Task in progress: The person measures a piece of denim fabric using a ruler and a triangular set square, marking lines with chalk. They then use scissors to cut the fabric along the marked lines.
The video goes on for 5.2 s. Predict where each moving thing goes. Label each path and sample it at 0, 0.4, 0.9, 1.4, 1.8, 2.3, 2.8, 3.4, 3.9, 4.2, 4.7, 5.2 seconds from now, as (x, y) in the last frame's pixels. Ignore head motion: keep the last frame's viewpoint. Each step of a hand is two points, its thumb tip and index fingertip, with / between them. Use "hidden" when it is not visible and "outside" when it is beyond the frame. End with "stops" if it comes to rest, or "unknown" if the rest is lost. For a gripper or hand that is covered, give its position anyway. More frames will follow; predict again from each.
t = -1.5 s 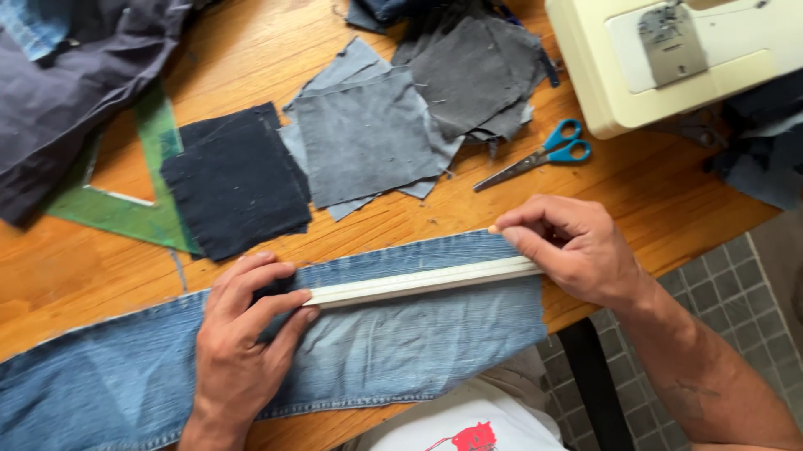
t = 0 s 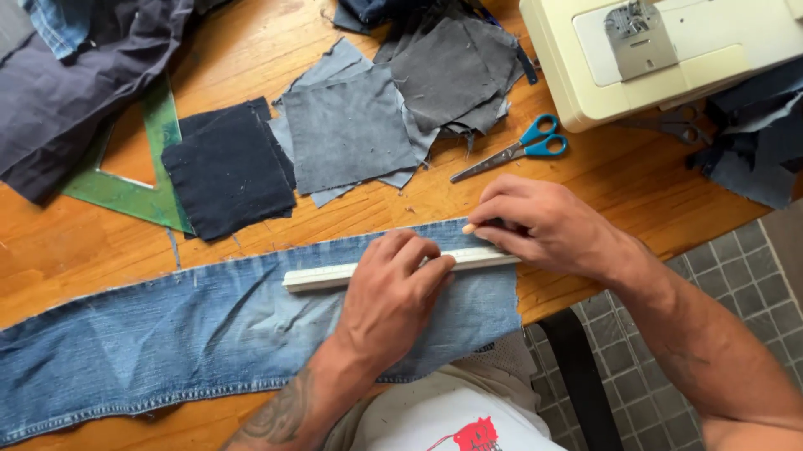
long blue denim strip: (251, 328) (251, 328) (251, 328) (251, 328) (264, 317) (341, 303) (336, 306) (336, 306) (368, 284) (383, 284) stops
white straight ruler: (401, 268) (406, 270) (409, 270) (293, 172) (260, 160) (268, 159) (254, 159) (263, 178) stops
green triangular set square: (148, 182) (148, 182) (148, 182) (148, 182) (148, 182) (148, 182) (148, 182) (146, 222) (114, 369) (305, 357) (274, 360) (301, 305)
small peach chalk piece: (469, 229) (501, 239) (493, 225) (563, 171) (554, 175) (554, 175) (551, 158) (359, 285) (399, 270) (390, 308) (277, 364) (332, 261)
left hand: (448, 270)/(448, 265) (443, 261)/(451, 265) (441, 260)/(451, 262) (292, 163)/(307, 169) (205, 209)/(199, 191) (81, 419)/(29, 385) (73, 231)/(100, 184) (102, 276)/(94, 224) (74, 448)/(92, 424) (243, 432)/(242, 434) (233, 397)/(233, 402) (275, 426)/(248, 369)
right hand: (479, 233)/(470, 225) (509, 243)/(499, 241) (503, 230)/(494, 227) (564, 171)/(568, 152) (479, 310)/(504, 213) (549, 235)/(558, 170) (577, 147)/(563, 133) (422, 267)/(388, 259) (446, 291)/(424, 233) (425, 306)/(420, 254) (358, 322)/(329, 307) (403, 285)/(373, 236)

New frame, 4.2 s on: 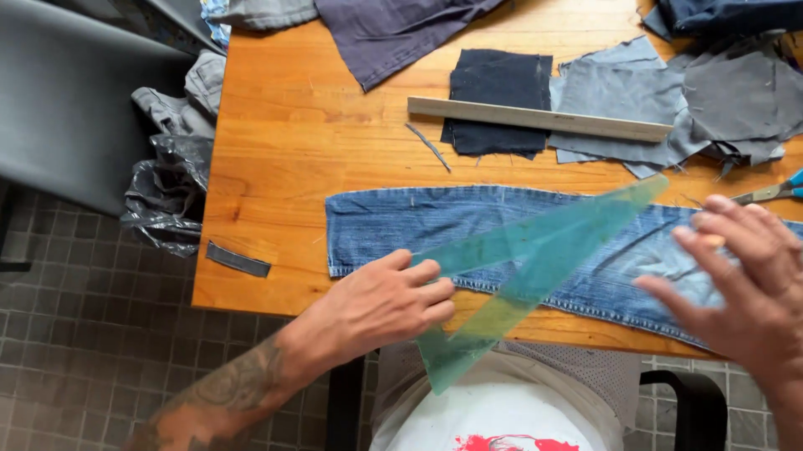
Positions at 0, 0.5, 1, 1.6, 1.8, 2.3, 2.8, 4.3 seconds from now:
green triangular set square: (502, 276) (471, 266) (507, 235) (484, 239) (480, 239) (475, 243) (475, 244) (490, 174)
small peach chalk piece: (711, 241) (600, 236) (636, 191) (621, 179) (613, 179) (616, 177) (613, 182) (754, 246)
left hand: (429, 307)/(431, 307) (430, 277)/(429, 280) (475, 311)/(472, 255) (475, 303)/(463, 266) (470, 295)/(456, 268) (426, 258)/(392, 205) (391, 245)/(366, 185) (437, 280)/(441, 277)
right hand: (637, 286)/(680, 232) (584, 264)/(575, 237) (614, 261)/(617, 204) (609, 229)/(600, 209) (610, 226)/(597, 208) (605, 228)/(600, 210) (607, 228)/(602, 211) (657, 271)/(668, 258)

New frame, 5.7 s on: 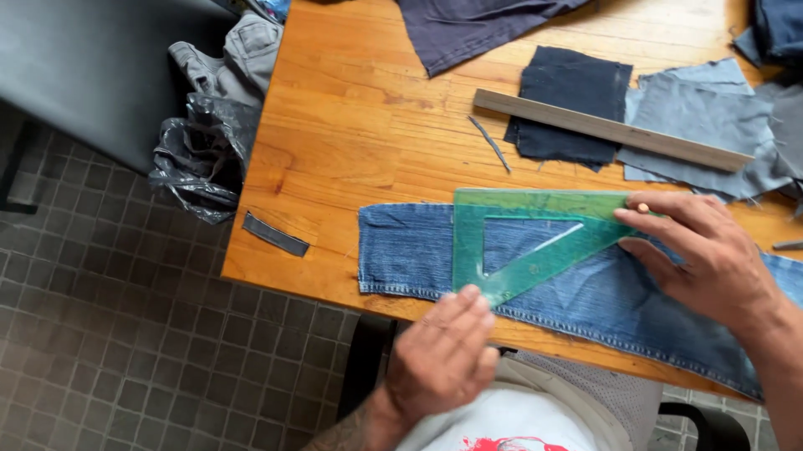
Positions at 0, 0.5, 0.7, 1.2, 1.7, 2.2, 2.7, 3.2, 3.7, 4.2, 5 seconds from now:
green triangular set square: (517, 238) (512, 236) (514, 237) (522, 233) (521, 225) (522, 221) (519, 235) (526, 238) (523, 232) (524, 231) (530, 230)
small peach chalk piece: (642, 208) (635, 204) (635, 204) (515, 249) hidden hidden hidden (480, 220) (450, 221) (467, 253) (458, 243)
left hand: (495, 354)/(493, 319) (538, 356)/(521, 283) (545, 349)/(518, 282) (548, 359)/(522, 278) (507, 308)/(511, 297) (510, 311)/(514, 287) (507, 312)/(522, 276) (461, 305)/(456, 174) (456, 309)/(458, 171) (456, 311)/(471, 184) (449, 312)/(474, 197)
right hand: (628, 245)/(619, 216) (615, 254)/(609, 213) (613, 255)/(609, 215) (524, 264)/(511, 240) (456, 291)/(445, 284) (459, 295)/(440, 289) (462, 155)/(459, 149) (496, 230)/(483, 223) (456, 234)/(454, 227) (475, 262)/(472, 256) (463, 261)/(463, 250)

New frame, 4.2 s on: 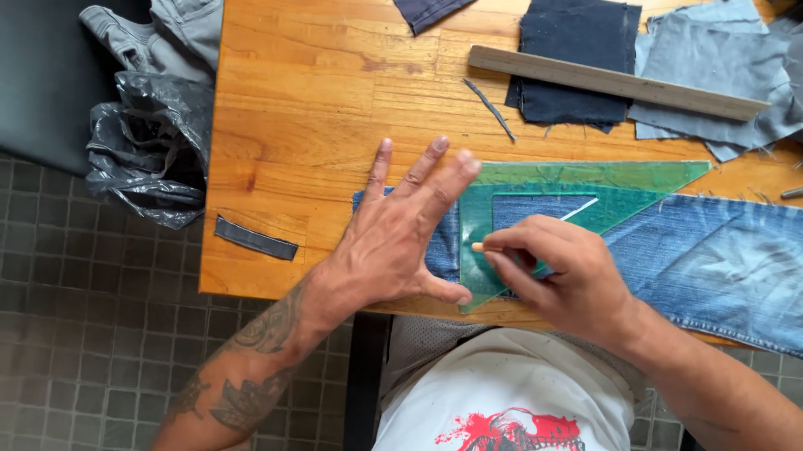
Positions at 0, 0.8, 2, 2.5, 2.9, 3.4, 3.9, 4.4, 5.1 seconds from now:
green triangular set square: (537, 213) (541, 210) (654, 245) (646, 244) (642, 250) (510, 265) (517, 272) (504, 266) (504, 264)
small peach chalk piece: (481, 247) (469, 235) (657, 238) (774, 183) (776, 179) (661, 213) (663, 200) (687, 196) (689, 203)
left hand: (466, 302)/(476, 166) (459, 304)/(477, 178) (453, 303)/(465, 170) (597, 354)/(598, 325) (580, 365)/(588, 340) (529, 398)/(528, 393) (544, 304)/(542, 190) (527, 301)/(527, 181) (523, 303)/(526, 182)
right hand: (490, 256)/(486, 250) (476, 255)/(475, 243) (660, 248)/(662, 242) (752, 212)/(754, 185) (725, 227)/(774, 181) (619, 279)/(648, 222) (600, 297)/(655, 206) (612, 293)/(674, 197) (614, 297)/(675, 205)

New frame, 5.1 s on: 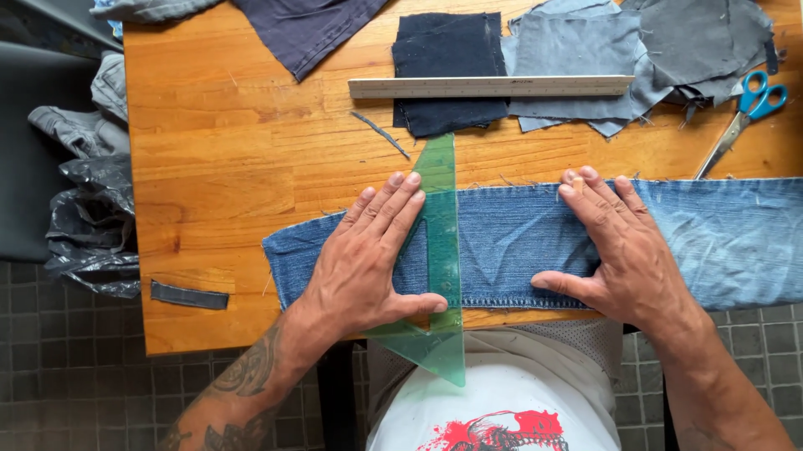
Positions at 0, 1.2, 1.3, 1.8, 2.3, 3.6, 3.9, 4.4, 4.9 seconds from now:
long blue denim strip: (540, 247) (540, 247) (540, 247) (540, 247) (548, 245) (553, 226) stops
green triangular set square: (418, 276) (417, 276) (417, 274) (416, 276) (414, 274) (473, 276) (489, 280) stops
small peach chalk piece: (577, 184) (465, 305) (465, 297) (460, 145) (396, 314) (673, 204) (673, 206) (682, 208) (630, 238)
left hand: (446, 308)/(421, 195) (452, 312)/(429, 197) (453, 312)/(430, 197) (454, 316)/(428, 197) (360, 220)/(334, 206) (490, 291)/(479, 196) (522, 310)/(509, 199) (512, 310)/(502, 201) (521, 308)/(504, 192)
right hand: (536, 285)/(562, 188) (469, 303)/(467, 305) (470, 295)/(470, 296) (470, 147)/(468, 147) (440, 345)/(430, 340) (682, 210)/(686, 206) (684, 211)/(689, 203) (691, 215)/(695, 208) (647, 248)/(642, 233)

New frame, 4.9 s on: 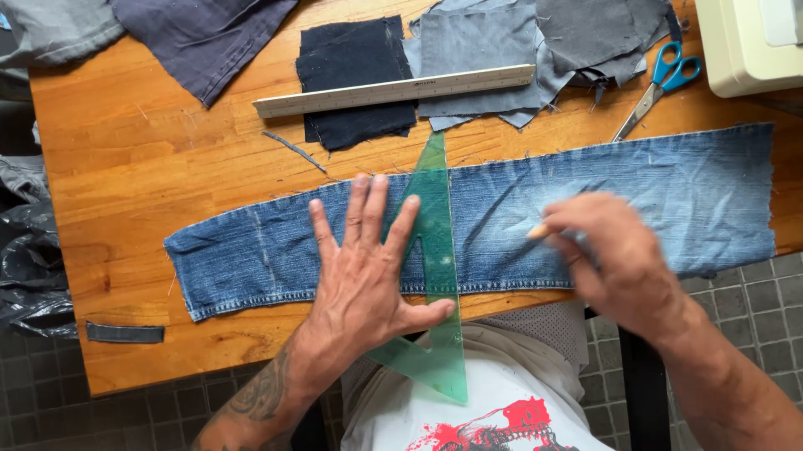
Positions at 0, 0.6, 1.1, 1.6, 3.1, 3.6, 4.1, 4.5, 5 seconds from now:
long blue denim strip: (470, 229) (470, 229) (470, 229) (470, 229) (470, 229) (470, 229) (442, 223) (405, 218) (405, 218)
green triangular set square: (409, 288) (408, 285) (410, 284) (411, 286) (410, 281) (405, 282) (443, 284) (453, 280) (451, 279)
small peach chalk piece: (538, 232) (456, 288) (459, 285) hidden hidden (449, 260) (455, 318) (477, 302) (544, 230)
left hand: (451, 310)/(416, 199) (460, 297)/(439, 199) (474, 284)/(440, 196) (483, 285)/(437, 192) (492, 287)/(428, 178) (400, 222)/(354, 168) (297, 209)/(272, 216) (324, 192)/(296, 162) (499, 290)/(471, 177)
right hand: (555, 240)/(547, 226) (462, 288)/(461, 285) (458, 278)/(461, 276) (453, 158)/(455, 158) (457, 225)/(454, 226) (457, 260)/(444, 247) (474, 314)/(463, 307) (485, 298)/(470, 296) (557, 233)/(549, 227)

